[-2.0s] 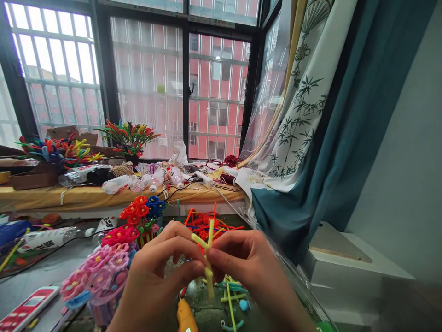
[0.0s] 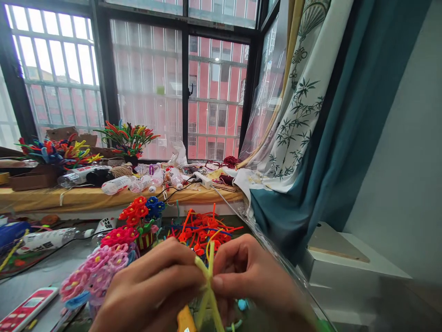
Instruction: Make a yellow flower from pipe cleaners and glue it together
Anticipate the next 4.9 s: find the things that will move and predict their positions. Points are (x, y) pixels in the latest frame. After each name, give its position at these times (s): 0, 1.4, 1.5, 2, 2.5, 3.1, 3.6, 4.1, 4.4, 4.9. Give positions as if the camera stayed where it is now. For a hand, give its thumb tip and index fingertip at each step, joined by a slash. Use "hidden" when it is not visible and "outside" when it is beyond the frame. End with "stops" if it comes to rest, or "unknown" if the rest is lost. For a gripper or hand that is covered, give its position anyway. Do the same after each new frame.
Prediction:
yellow pipe cleaner flower: (209, 279) (206, 261) (206, 250) (199, 251) (197, 258) (195, 260) (198, 251) (197, 241) (191, 241) (191, 244)
left hand: (201, 275)/(209, 284) (204, 261)/(200, 276) (200, 250)/(199, 260) (197, 253)/(192, 253) (195, 260)/(194, 269) (188, 258)/(190, 267) (196, 250)/(191, 263) (205, 246)/(197, 251) (202, 247)/(195, 253) (199, 251)/(191, 256)
right hand: (205, 291)/(210, 291) (199, 264)/(206, 275) (202, 255)/(208, 261) (194, 262)/(197, 256) (190, 274)/(196, 261) (186, 270)/(196, 267) (188, 267)/(200, 256) (196, 246)/(192, 250) (194, 243)/(190, 250) (197, 247)/(186, 252)

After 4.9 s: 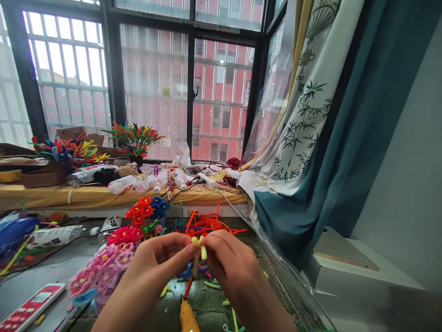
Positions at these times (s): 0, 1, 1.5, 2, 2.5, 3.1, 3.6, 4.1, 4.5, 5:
yellow pipe cleaner flower: (198, 244) (204, 243) (196, 248) (201, 244) (216, 272) (210, 235) (206, 254) (207, 252) stops
left hand: (207, 252)/(198, 256) (204, 247)/(199, 264) (202, 253)/(195, 259) (202, 242)/(198, 259) (199, 269)/(212, 284) (200, 251)/(202, 241) (201, 265)/(207, 269) (201, 260)/(202, 274) (196, 260)/(202, 266) (192, 258)/(201, 265)
right hand: (205, 247)/(193, 252) (210, 252)/(204, 253) (212, 262)/(191, 247) (208, 251)/(198, 251) (211, 276)/(210, 280) (200, 252)/(211, 248) (200, 270)/(205, 259) (198, 264)/(208, 256) (203, 258)/(210, 253) (195, 268)/(207, 254)

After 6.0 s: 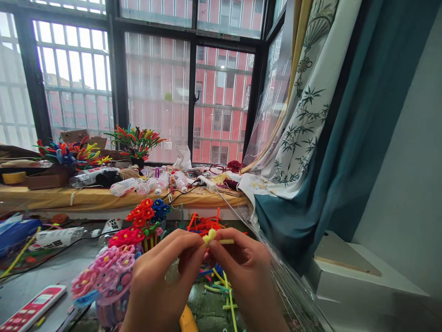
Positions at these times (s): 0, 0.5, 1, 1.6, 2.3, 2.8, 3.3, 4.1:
yellow pipe cleaner flower: (209, 238) (211, 237) (203, 240) (215, 241) (222, 244) (215, 245) (218, 275) (218, 239)
left hand: (202, 246)/(204, 252) (197, 253)/(205, 247) (208, 244)/(203, 262) (219, 247)/(216, 266) (211, 259)/(218, 270) (214, 245)/(212, 255) (218, 253)/(211, 271) (207, 241)/(206, 242)
right hand: (206, 244)/(206, 248) (209, 241)/(210, 243) (214, 244)/(204, 246) (226, 246)/(216, 250) (215, 245)/(220, 250) (219, 244)/(220, 254) (213, 301)/(215, 279) (218, 246)/(222, 250)

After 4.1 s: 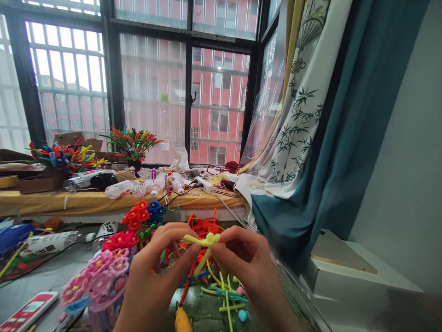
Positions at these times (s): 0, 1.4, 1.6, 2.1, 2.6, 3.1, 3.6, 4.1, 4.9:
yellow pipe cleaner flower: (210, 242) (199, 253) (200, 251) (199, 254) (200, 255) (202, 261) (200, 257) (203, 255) (207, 257)
left hand: (199, 244)/(198, 245) (197, 259)/(192, 272) (197, 256)/(196, 263) (201, 260)/(197, 271) (197, 262)/(195, 268) (199, 256)/(199, 266) (192, 258)/(193, 261) (201, 257)/(197, 271) (204, 255)/(195, 276)
right hand: (209, 249)/(214, 253) (194, 268)/(201, 273) (194, 266)/(201, 272) (193, 268)/(199, 276) (196, 268)/(201, 273) (202, 273)/(198, 281) (197, 269)/(199, 274) (204, 268)/(201, 276) (203, 272)/(204, 280)

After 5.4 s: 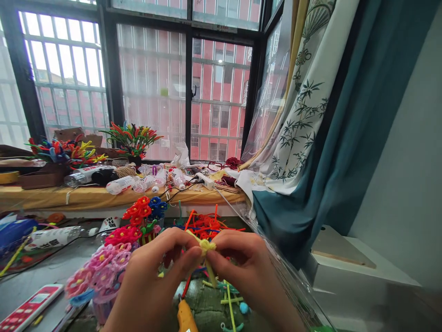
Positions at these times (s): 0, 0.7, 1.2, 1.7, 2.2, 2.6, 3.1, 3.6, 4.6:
yellow pipe cleaner flower: (206, 246) (204, 245) (207, 244) (211, 258) (205, 239) (205, 241) (205, 246) (205, 247) (201, 255)
left hand: (203, 247)/(198, 263) (209, 249)/(205, 259) (210, 249)/(206, 258) unknown
right hand: (201, 255)/(201, 274) (204, 252)/(204, 272) (208, 253)/(213, 268) (214, 259)/(220, 272) (206, 246)/(206, 264) (206, 249)/(206, 266) (204, 258)/(209, 270) (198, 265)/(203, 264) (194, 280)/(200, 254)

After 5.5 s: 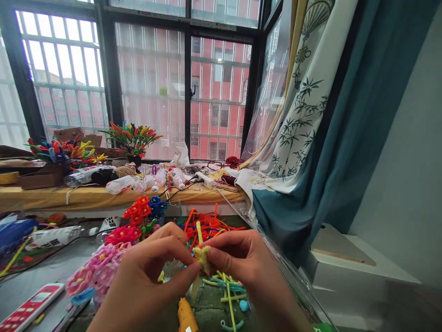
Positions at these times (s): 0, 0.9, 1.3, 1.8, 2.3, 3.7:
yellow pipe cleaner flower: (202, 254) (201, 239) (204, 238) (205, 237) (208, 235) (208, 242)
left hand: (202, 262)/(193, 277) (204, 240)/(200, 256) (212, 245)/(203, 259) (186, 266)/(209, 254) (209, 236)/(205, 254) (204, 250)/(206, 253)
right hand: (197, 272)/(203, 253) (198, 252)/(201, 230) (205, 249)/(199, 219) (207, 248)/(200, 219) (209, 243)/(204, 220) (204, 259)/(212, 250)

